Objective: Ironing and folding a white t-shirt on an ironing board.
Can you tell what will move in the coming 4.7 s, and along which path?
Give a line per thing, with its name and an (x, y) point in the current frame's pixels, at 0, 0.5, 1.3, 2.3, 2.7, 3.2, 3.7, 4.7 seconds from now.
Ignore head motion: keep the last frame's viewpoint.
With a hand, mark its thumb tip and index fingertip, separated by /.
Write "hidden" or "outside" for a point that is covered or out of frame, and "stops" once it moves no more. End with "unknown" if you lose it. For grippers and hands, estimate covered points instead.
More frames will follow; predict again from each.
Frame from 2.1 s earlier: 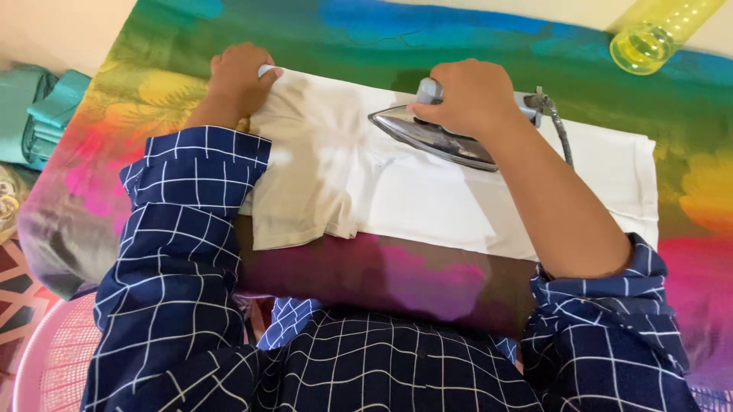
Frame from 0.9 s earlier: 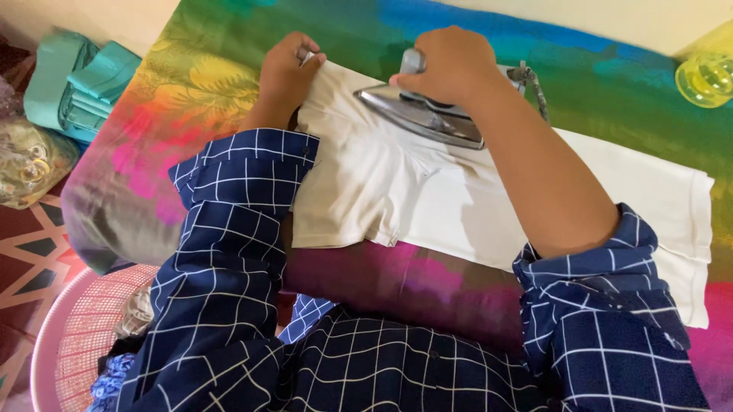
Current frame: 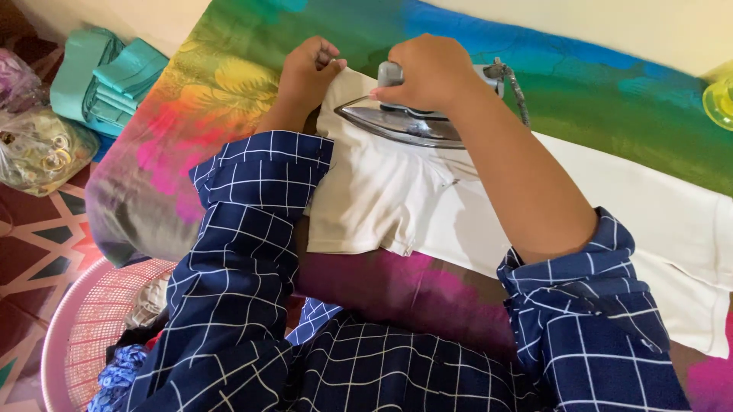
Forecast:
silver and grey clothes iron: (417, 114) (407, 108) (420, 94) (491, 118) (492, 119) (535, 127) (569, 161) (657, 176)
left hand: (343, 61)/(336, 57) (336, 57)/(333, 54) (338, 69)/(338, 48) (366, 93)/(347, 77) (348, 90)/(362, 77) (437, 146)/(427, 101) (443, 150)/(433, 104) (507, 179)/(498, 123)
right hand: (372, 95)/(405, 84) (360, 83)/(396, 74) (373, 60)/(409, 57) (452, 79)/(492, 82) (453, 87)/(488, 83) (496, 86)/(534, 90) (534, 126)/(574, 128) (616, 135)/(665, 143)

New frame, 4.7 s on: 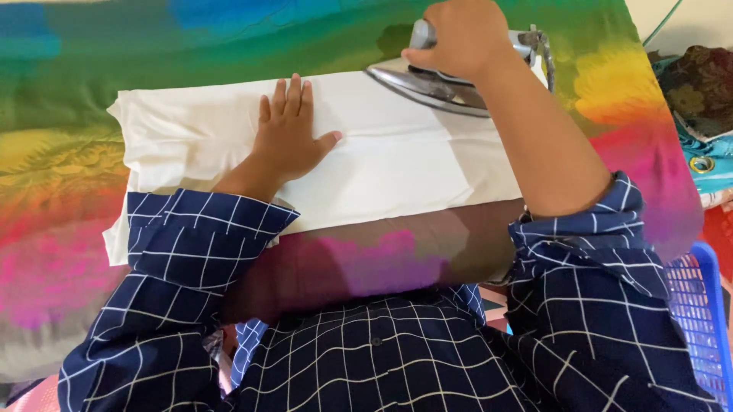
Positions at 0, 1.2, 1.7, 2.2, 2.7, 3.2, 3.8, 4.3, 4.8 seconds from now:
silver and grey clothes iron: (451, 78) (484, 90) (499, 66) (535, 71) (532, 91) (511, 80) (488, 68) (453, 76) (441, 91)
left hand: (338, 133)/(306, 83) (390, 126)/(360, 79) (391, 127)/(360, 79) (391, 125)/(359, 75) (389, 125)/(358, 75) (392, 124)/(359, 76) (392, 125)/(361, 76) (390, 125)/(359, 75) (304, 98)/(285, 74)
right hand: (406, 54)/(444, 47) (447, 70)/(484, 58) (455, 40)/(492, 25) (499, 37)/(536, 21) (499, 76)/(528, 64) unknown

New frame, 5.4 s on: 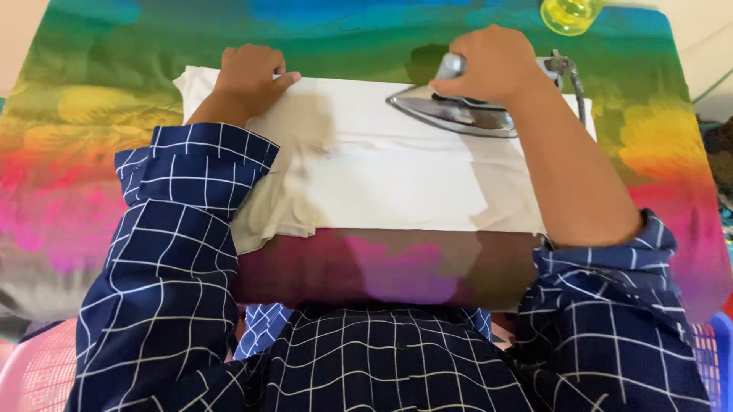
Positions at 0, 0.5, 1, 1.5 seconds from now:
silver and grey clothes iron: (470, 105) (423, 105) (394, 105) (359, 94)
left hand: (298, 74)/(276, 84) (226, 68)/(203, 78) (199, 59)/(183, 68) (190, 51)/(178, 68)
right hand: (433, 85)/(465, 77) (382, 79)/(418, 73) (353, 88)/(385, 81) (315, 74)/(348, 63)

